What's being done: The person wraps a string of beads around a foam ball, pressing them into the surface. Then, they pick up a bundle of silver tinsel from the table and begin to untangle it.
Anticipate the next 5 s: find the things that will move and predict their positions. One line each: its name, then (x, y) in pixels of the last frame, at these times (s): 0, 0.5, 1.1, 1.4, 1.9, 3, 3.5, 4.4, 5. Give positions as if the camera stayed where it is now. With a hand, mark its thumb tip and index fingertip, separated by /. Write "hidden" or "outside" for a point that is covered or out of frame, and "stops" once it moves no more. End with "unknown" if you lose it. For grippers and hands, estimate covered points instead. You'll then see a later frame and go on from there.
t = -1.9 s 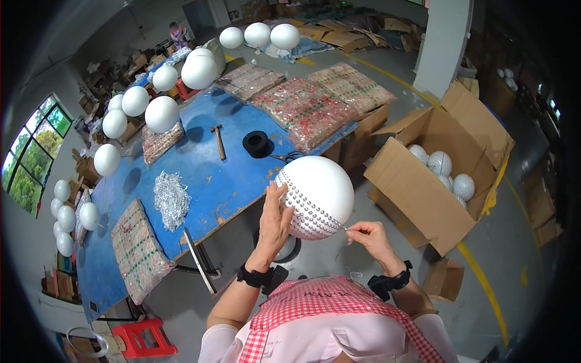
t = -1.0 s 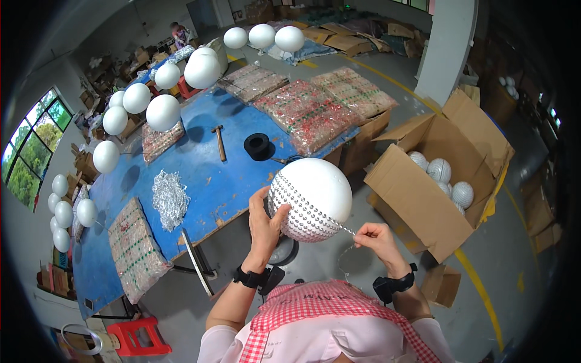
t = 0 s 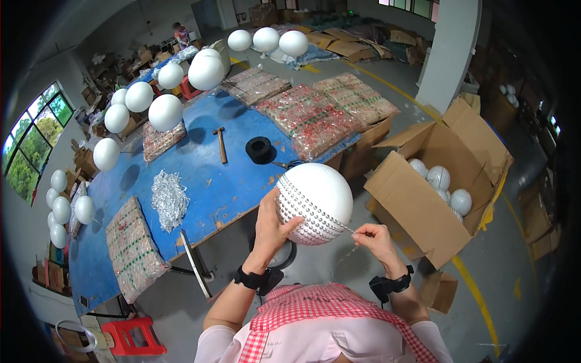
string of silver beads: (350, 231) (350, 235) (351, 233) (355, 233) (351, 235) (354, 231) (354, 233) (363, 237) (360, 228)
left hand: (301, 217)/(279, 192) (299, 215)/(276, 192) (306, 225)/(280, 195) (305, 224)/(279, 197) (304, 224)/(282, 198) (307, 222)/(281, 197) (307, 221)/(279, 193) (304, 216)/(286, 197) (314, 227)/(289, 201)
right hand: (354, 237)/(354, 238) (354, 243)/(354, 246) (355, 240)/(355, 242) (360, 241)/(360, 243) (355, 241)/(355, 242) (360, 236)/(357, 240) (355, 244)/(353, 246) (373, 242)/(367, 245) (369, 236)/(363, 238)

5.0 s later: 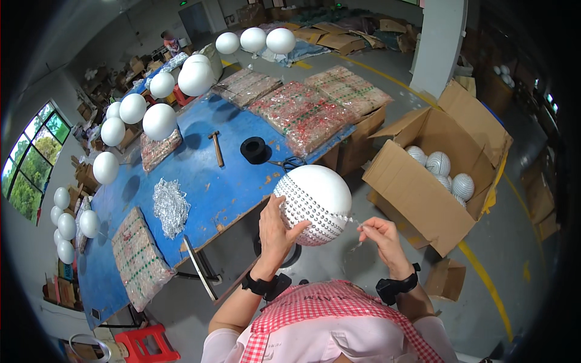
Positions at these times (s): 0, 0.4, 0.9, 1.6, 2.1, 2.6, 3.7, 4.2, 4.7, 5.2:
string of silver beads: (355, 221) (355, 229) (351, 227) (350, 225) (353, 229) (351, 238) (349, 236) (350, 237) (347, 237) (344, 238)
left hand: (308, 223)/(281, 199) (310, 224)/(282, 201) (315, 229)/(286, 204) (313, 227)/(283, 203) (297, 218)/(279, 198) (299, 218)/(275, 193) (311, 230)/(279, 195) (305, 231)/(268, 195) (294, 222)/(267, 197) (291, 219)/(266, 198)
right hand: (364, 229)/(359, 231) (359, 233)/(358, 233) (358, 227)/(357, 227) (354, 229)/(354, 234) (358, 231)/(358, 236) (356, 243)/(357, 246) (352, 242)/(353, 246) (352, 243)/(353, 247) (351, 243)/(352, 247) (348, 245)/(349, 249)

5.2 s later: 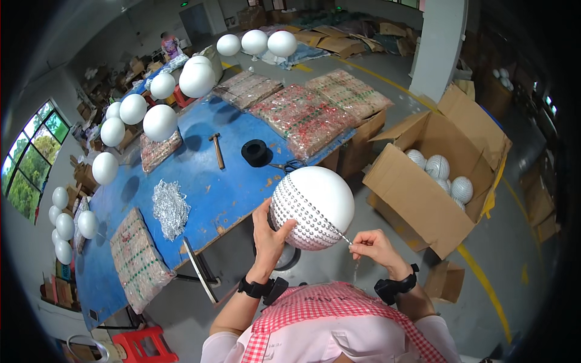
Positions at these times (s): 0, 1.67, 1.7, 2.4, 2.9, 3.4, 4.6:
string of silver beads: (347, 240) (349, 233) (349, 233) (352, 230) (351, 230) (351, 231) (357, 230)
right hand: (351, 248)/(352, 252) (355, 239)/(356, 243) (355, 239)/(356, 243) (359, 237)/(360, 240) unknown

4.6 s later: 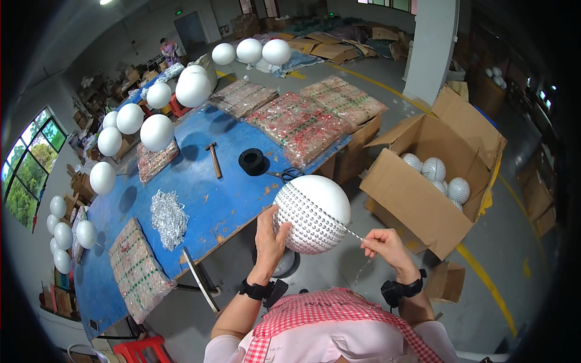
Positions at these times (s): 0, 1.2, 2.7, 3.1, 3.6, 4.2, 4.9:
string of silver beads: (356, 235) (357, 235) (354, 243) (353, 248) (357, 247) (358, 248) (353, 242)
left hand: (296, 228)/(272, 207) (301, 233)/(278, 210) (303, 239)/(273, 211) (307, 247)/(277, 216) (308, 253)/(271, 217) (309, 254)/(277, 218) (306, 254)/(277, 219)
right hand: (364, 241)/(363, 248) (366, 240)/(366, 245) (359, 252)/(359, 259) (358, 255)/(360, 262) (363, 252)/(364, 259) (366, 258)/(366, 264) (358, 248)/(358, 256)

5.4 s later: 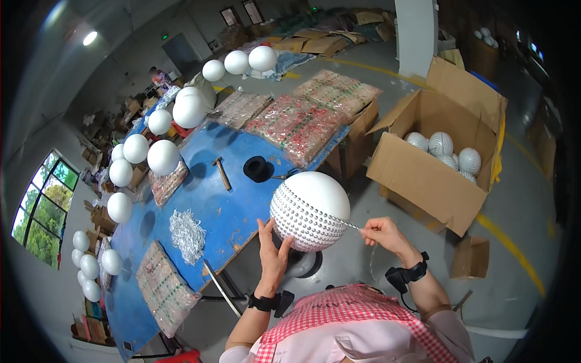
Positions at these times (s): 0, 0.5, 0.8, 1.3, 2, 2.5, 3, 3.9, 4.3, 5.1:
string of silver beads: (354, 227) (352, 222) (349, 222) (347, 218) (347, 216) (352, 212) (346, 216) (349, 214) (346, 217) (344, 207)
left hand: (293, 240)/(268, 219) (298, 239)/(263, 215) (290, 236)/(267, 216) (288, 229)/(262, 212) (294, 226)/(268, 210) (293, 225)/(265, 207) (296, 226)/(268, 206) (295, 225)/(269, 207) (284, 217)/(273, 207) (316, 219)/(316, 200)
right hand: (361, 232)/(365, 239) (358, 226)/(363, 234) (356, 225)/(360, 232) (354, 222)/(359, 228) (353, 222)/(356, 226) (357, 221)/(358, 226) (356, 220)/(353, 222) (359, 216)/(356, 215) (349, 223)/(350, 223) (354, 208)/(351, 206)

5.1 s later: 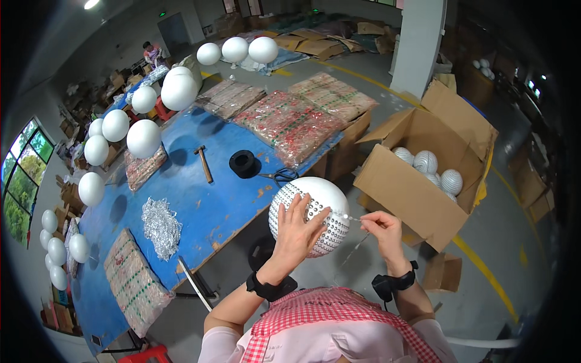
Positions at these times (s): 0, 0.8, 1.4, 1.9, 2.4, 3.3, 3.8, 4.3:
white foam ball with bead rows: (310, 216) (314, 214) (318, 212) (316, 213) (317, 213) (320, 216) stops
string of silver beads: (353, 219) (346, 228) (344, 233) (346, 229) (355, 223) (348, 227) (350, 226) (351, 231)
left hand: (324, 230)/(327, 210) (326, 236)/(336, 218) (329, 239)/(339, 221) (325, 239)/(336, 219) (318, 232)/(320, 209) (315, 233)/(297, 207) (330, 236)/(335, 211) (327, 235)/(337, 215)
right hand: (364, 221)/(360, 218) (386, 241)/(383, 240) (347, 231)/(343, 236) (353, 232)/(350, 232) (366, 230)/(365, 232) (353, 231)/(354, 233) (355, 229)/(353, 236) (358, 230)/(354, 232)

